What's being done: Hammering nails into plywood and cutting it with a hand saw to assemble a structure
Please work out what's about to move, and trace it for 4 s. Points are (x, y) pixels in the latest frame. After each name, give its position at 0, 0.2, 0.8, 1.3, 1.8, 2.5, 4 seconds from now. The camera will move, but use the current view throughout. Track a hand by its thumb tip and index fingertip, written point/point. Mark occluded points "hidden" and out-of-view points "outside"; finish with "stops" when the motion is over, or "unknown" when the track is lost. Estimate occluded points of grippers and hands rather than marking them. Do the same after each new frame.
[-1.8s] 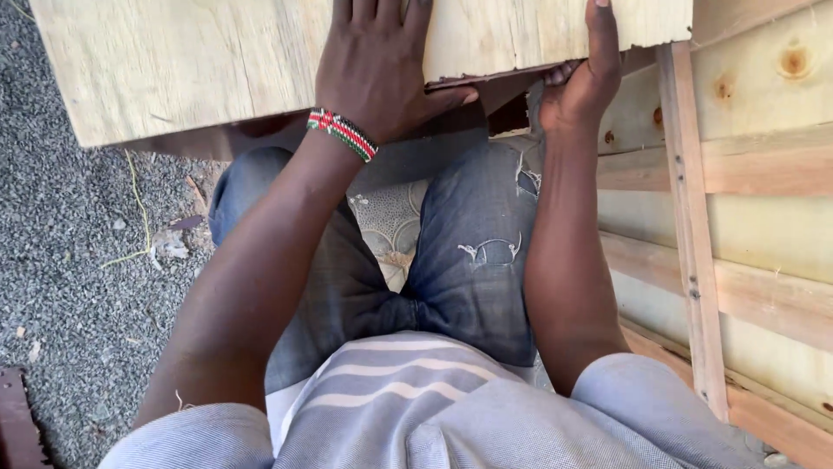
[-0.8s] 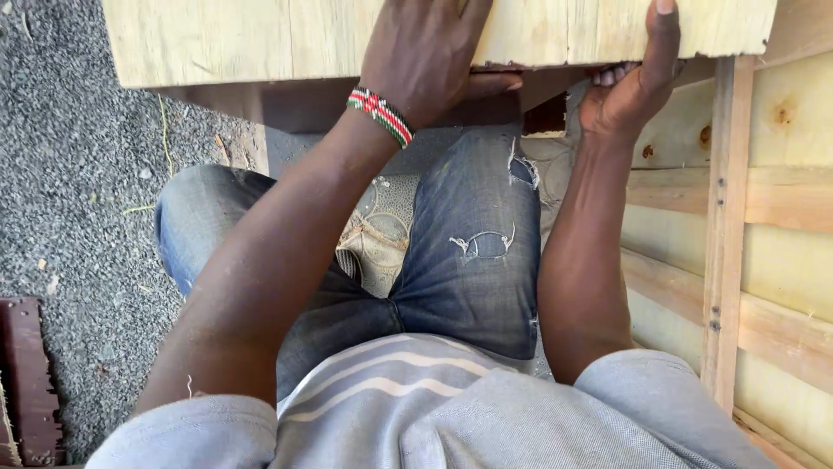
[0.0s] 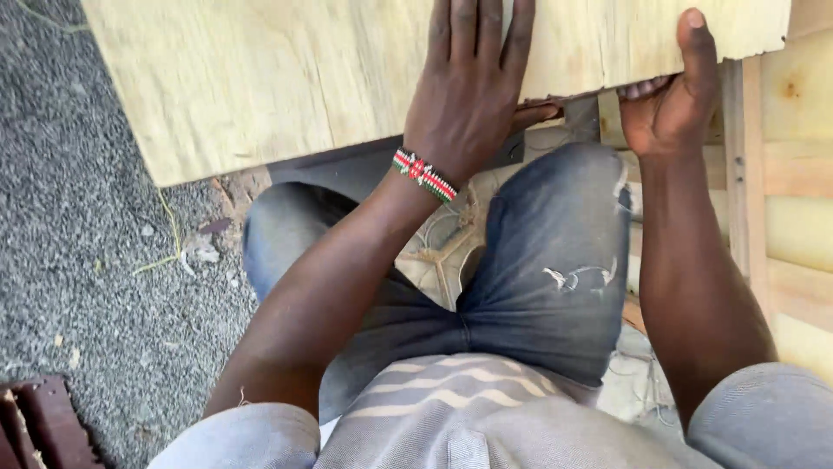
plywood sheet: (404, 65) (394, 62) (474, 40) (460, 52) (452, 50) (476, 21) (439, 65)
left hand: (569, 108)/outside (571, 105)/outside (581, 92)/outside (575, 96)/outside (573, 94)/outside outside (556, 76)/(556, 77)
right hand: (690, 19)/(663, 49) (690, 22)/(663, 46) (688, 17)/(675, 70) (690, 20)/(660, 18) (694, 17)/(671, 1) (697, 21)/outside (690, 20)/(664, 2)

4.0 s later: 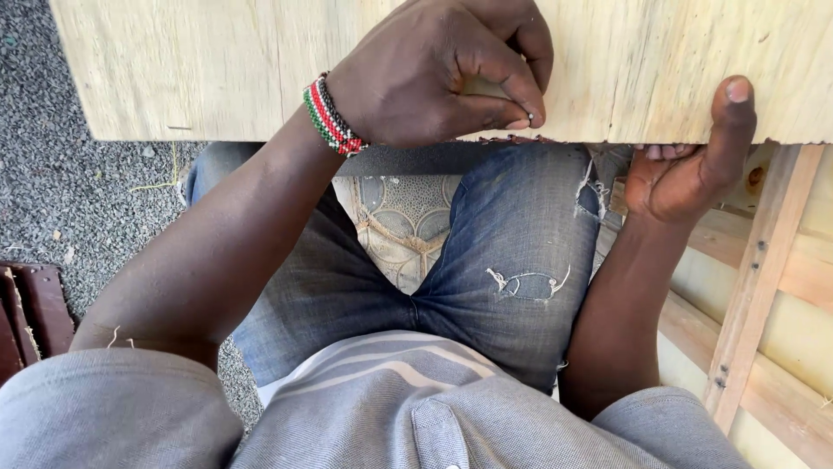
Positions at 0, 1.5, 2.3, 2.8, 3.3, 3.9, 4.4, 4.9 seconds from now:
plywood sheet: (442, 65) (406, 65) (406, 65) (406, 65) (406, 65) (422, 73) (449, 62) (448, 71)
metal claw hammer: hidden (814, 70) (704, 148) hidden hidden hidden hidden hidden
small steel nail: (530, 117) (525, 131) (524, 134) hidden hidden hidden hidden hidden
left hand: (536, 127)/(537, 127) (525, 131)/(527, 137) (515, 132)/(520, 136) (539, 177)/outside (550, 199)/outside (538, 204)/(553, 3) (532, 159)/outside (518, 172)/outside
right hand: (733, 91)/(715, 57) (754, 127)/outside (696, 229)/(648, 122) unknown

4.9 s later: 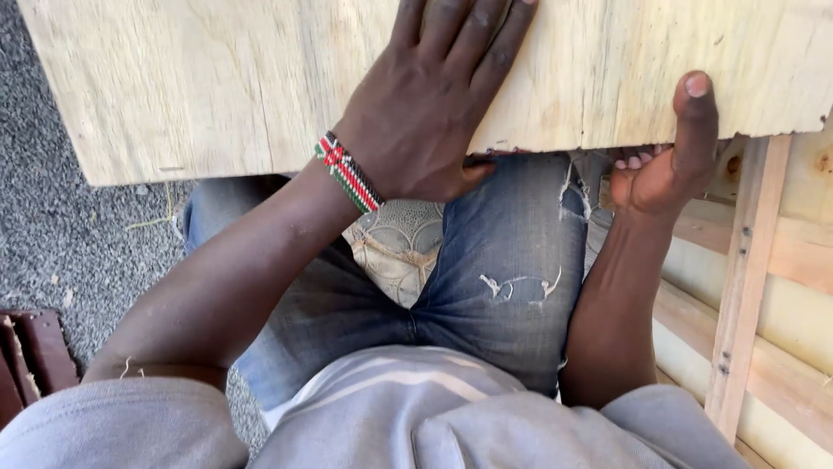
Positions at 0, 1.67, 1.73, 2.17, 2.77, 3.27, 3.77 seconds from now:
plywood sheet: (423, 76) (451, 14) stops
metal claw hammer: hidden (682, 108) (689, 154) (765, 143) (718, 182) (629, 158) (669, 241)
left hand: (502, 168)/outside (492, 130)/outside (496, 134)/outside (489, 122)/outside (491, 119)/outside (510, 139)/outside outside
right hand: (694, 75)/(671, 117) (711, 174)/(663, 172) (711, 208)/(672, 209) (752, 259)/(688, 227) (661, 232)/(647, 219) (619, 184)/(626, 218) (637, 292)/(607, 281)

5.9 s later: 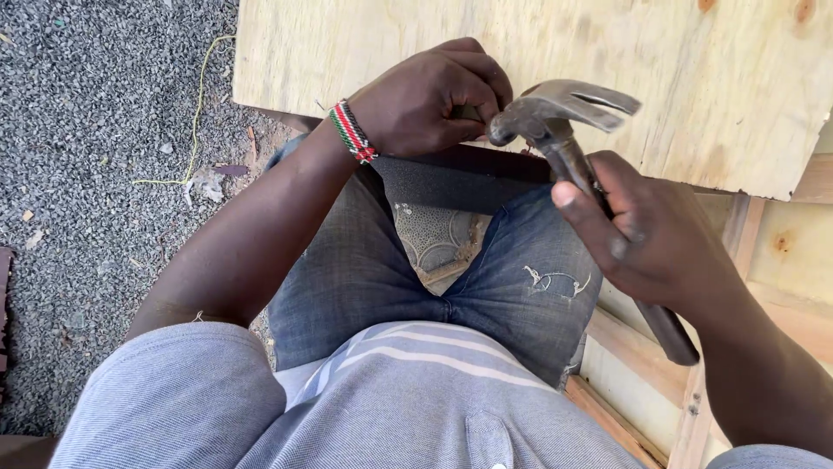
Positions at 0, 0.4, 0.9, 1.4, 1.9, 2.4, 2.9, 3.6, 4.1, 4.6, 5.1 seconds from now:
metal claw hammer: (573, 169) (575, 170) (598, 175) (559, 188) (630, 202) (567, 166) (577, 176) (566, 187) (568, 189) (372, 104) (408, 73)
left hand: (493, 132)/(498, 137) (491, 126)/(487, 136) (491, 130)/(491, 138) (456, 116)/(515, 110) (447, 114)/(514, 109) (448, 118)/(515, 111) (450, 117)/(520, 115) (402, 109)/(418, 75) (318, 114)/(323, 107) (293, 128)/(315, 112) (289, 127)/(301, 80)
right hand: (569, 190)/(584, 206) (566, 198)/(583, 206) (573, 203)/(576, 162) (545, 212)/(557, 205) (579, 229)/(593, 193) (560, 200)/(579, 209) (568, 205)/(572, 172) (547, 206)/(568, 164) (547, 199)/(567, 211) (383, 148)/(416, 130) (395, 131)/(433, 112)

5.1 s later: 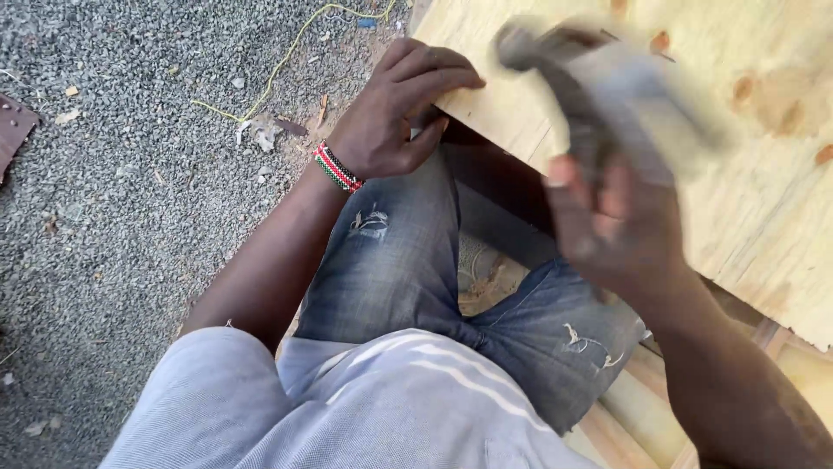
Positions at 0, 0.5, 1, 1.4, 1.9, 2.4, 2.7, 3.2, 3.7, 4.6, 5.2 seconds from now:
metal claw hammer: (592, 117) (541, 120) (526, 144) (607, 256) (640, 276) (662, 258) (788, 284) (725, 242) (673, 230) (643, 196) (732, 195)
small steel nail: (614, 35) (614, 35) (614, 35) (607, 27) (599, 16) (555, 63) (565, 83) (550, 99) (554, 152) stops
left hand: (441, 117)/(480, 82) (418, 129)/(479, 43) (454, 82)/(496, 39) (601, 27)/(599, 12) (581, 40)/(597, 28) (565, 56)/(577, 50) (569, 81)/(583, 84) (547, 98)/(558, 88) (561, 154)/(564, 152) (557, 154)/(557, 156) (551, 154)/(558, 157)
right hand: (556, 161)/(592, 157) (525, 167)/(549, 167) (519, 182)/(551, 175) (593, 286)/(593, 300) (621, 313)/(604, 293) (635, 301)/(630, 263) (741, 316)/(733, 256) (687, 290)/(668, 262) (661, 279)/(648, 266) (644, 258)/(653, 237) (690, 258)/(689, 233)

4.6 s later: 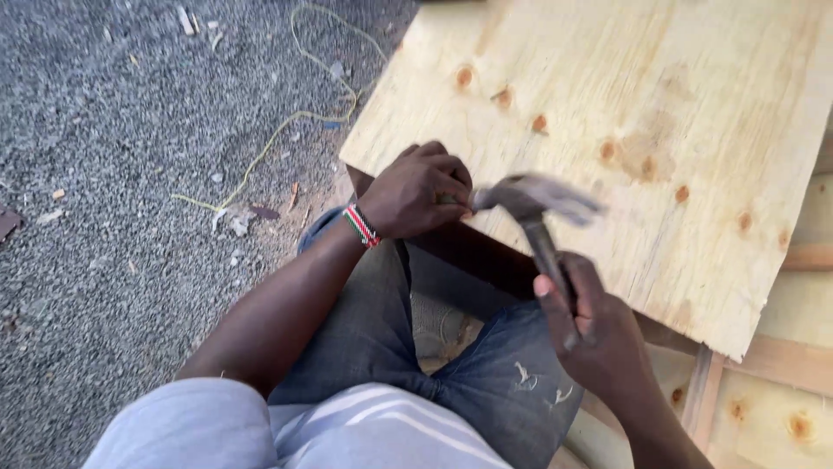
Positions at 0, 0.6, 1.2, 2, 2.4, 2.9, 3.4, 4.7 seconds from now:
metal claw hammer: (538, 237) (599, 229) (574, 237) (590, 216) (518, 237) (593, 296) (642, 325) (736, 396)
small steel nail: (498, 95) (498, 95) (498, 95) (498, 95) (498, 95) hidden hidden (691, 297)
left hand: (472, 213)/(474, 215) (467, 213)/(474, 216) (464, 234)/(479, 177) (467, 233)/(480, 175) (469, 233)/(480, 178) (494, 108)/(493, 92) (518, 106)/(523, 94) (680, 299)/(682, 303)
right hand: (546, 286)/(555, 270) (580, 281)/(580, 264) (563, 288)/(566, 265) (577, 269)/(586, 269) (540, 279)/(558, 279) (585, 338)/(586, 346) (622, 365)/(623, 358) (717, 431)/(711, 426)

